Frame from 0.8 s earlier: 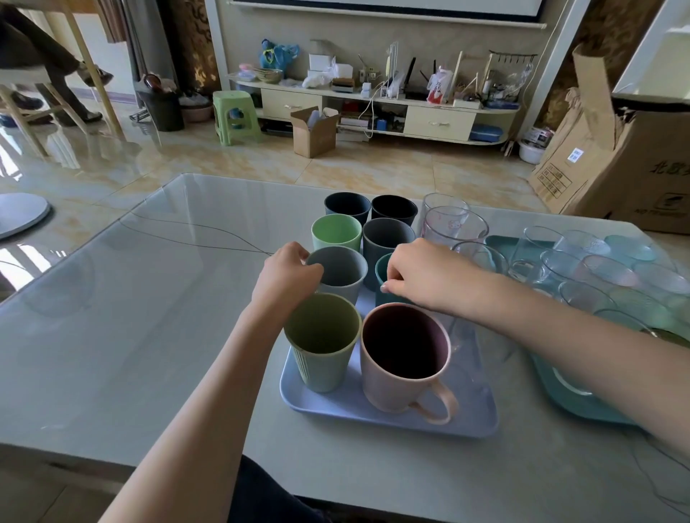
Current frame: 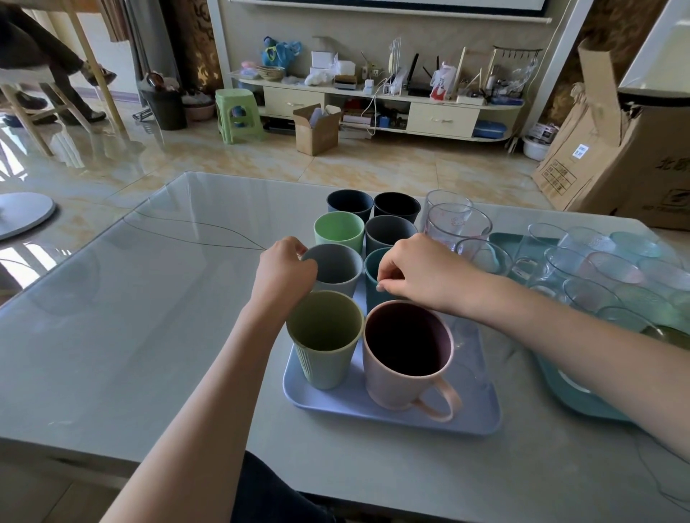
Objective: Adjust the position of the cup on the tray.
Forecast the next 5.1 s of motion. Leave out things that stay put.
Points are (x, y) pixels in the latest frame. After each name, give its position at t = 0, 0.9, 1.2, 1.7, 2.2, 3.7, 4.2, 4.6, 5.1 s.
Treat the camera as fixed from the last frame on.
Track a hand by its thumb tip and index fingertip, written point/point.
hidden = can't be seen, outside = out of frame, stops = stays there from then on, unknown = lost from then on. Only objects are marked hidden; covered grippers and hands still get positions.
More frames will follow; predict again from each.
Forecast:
teal cup: (376, 280) (398, 279) stops
pink mug: (406, 355) (392, 355) (390, 352) (387, 346) (389, 347) (399, 347) stops
left hand: (306, 258)/(306, 245) (321, 284)/(296, 298) (295, 317)/(286, 308) (286, 323)/(286, 320) (310, 286)/(283, 311) (303, 257)/(303, 258) (304, 257)/(295, 266) (357, 213)/(358, 206) (424, 238)/(454, 219)
right hand: (375, 282)/(378, 285) (368, 359)/(380, 351) (364, 365)/(378, 361) (365, 358)/(375, 356) (381, 343)/(389, 348) (380, 205)/(360, 203) (444, 206)/(422, 204) (493, 212)/(472, 207) (458, 229)/(458, 214)

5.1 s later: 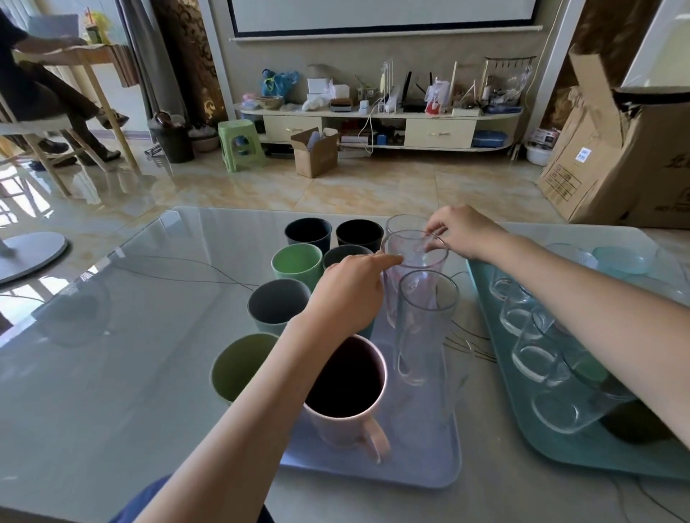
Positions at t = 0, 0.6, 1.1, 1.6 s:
left hand: (372, 271)/(404, 249) (375, 253)/(392, 251) (409, 283)/(388, 302) (395, 282)/(376, 307)
right hand: (422, 254)/(423, 239) (426, 246)/(428, 232) (440, 285)/(455, 310) (434, 282)/(442, 308)

